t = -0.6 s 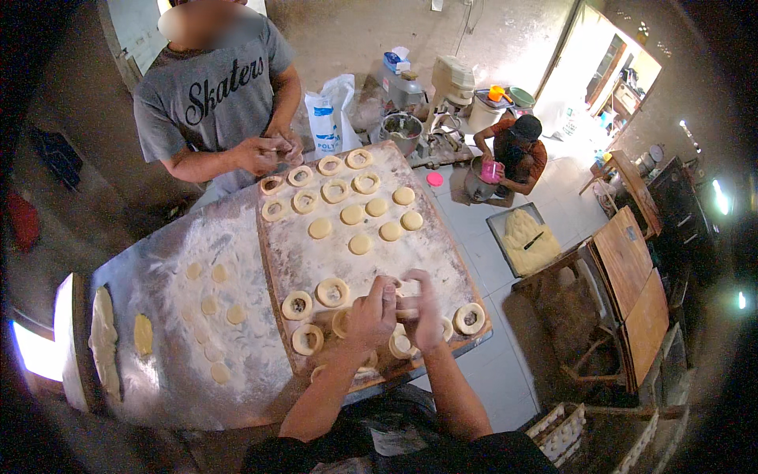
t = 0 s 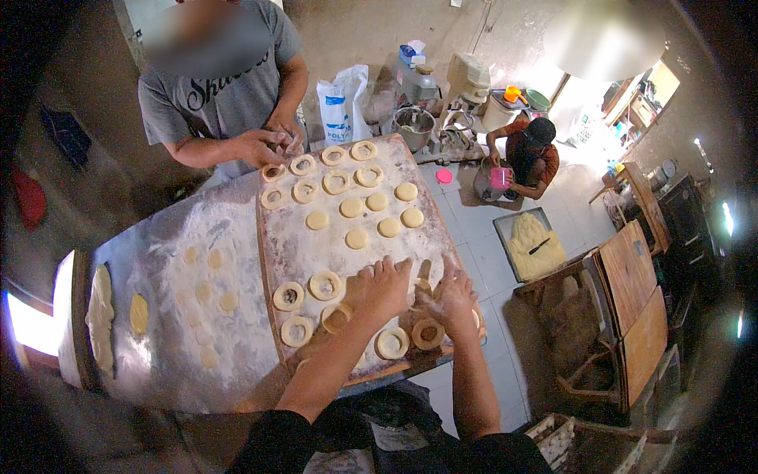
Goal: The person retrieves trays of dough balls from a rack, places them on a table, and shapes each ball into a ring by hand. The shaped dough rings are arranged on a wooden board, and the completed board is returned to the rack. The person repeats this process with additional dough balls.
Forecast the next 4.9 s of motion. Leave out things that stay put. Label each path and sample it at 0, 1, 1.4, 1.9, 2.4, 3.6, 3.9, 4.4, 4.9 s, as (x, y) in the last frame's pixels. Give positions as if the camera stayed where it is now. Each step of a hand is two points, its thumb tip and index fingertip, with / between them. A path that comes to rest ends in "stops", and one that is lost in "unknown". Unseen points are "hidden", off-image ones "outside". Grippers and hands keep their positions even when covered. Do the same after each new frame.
pale dough ring: (424, 287) (418, 302) stops
pale dough piece: (204, 335) (168, 374) (152, 354) (192, 341) (361, 298) (457, 295) stops
pale dough piece: (227, 302) (227, 302) (227, 302) (227, 302) (227, 302) (227, 302) (227, 302) (215, 330) (202, 319)
left hand: (411, 286)/(402, 260) (186, 383)/(182, 374) (163, 359)/(151, 348) (185, 329)/(193, 328) (359, 284)/(360, 284) (419, 298)/(415, 268) (245, 348)/(234, 333) (201, 339)/(201, 332) (191, 325)/(184, 311)
right hand: (425, 286)/(451, 258) (188, 376)/(184, 359) (168, 356)/(163, 337) (187, 320)/(187, 303) (365, 283)/(370, 268) (441, 289)/(459, 258) (246, 319)/(250, 309) (208, 339)/(210, 326) (196, 316)/(193, 301)

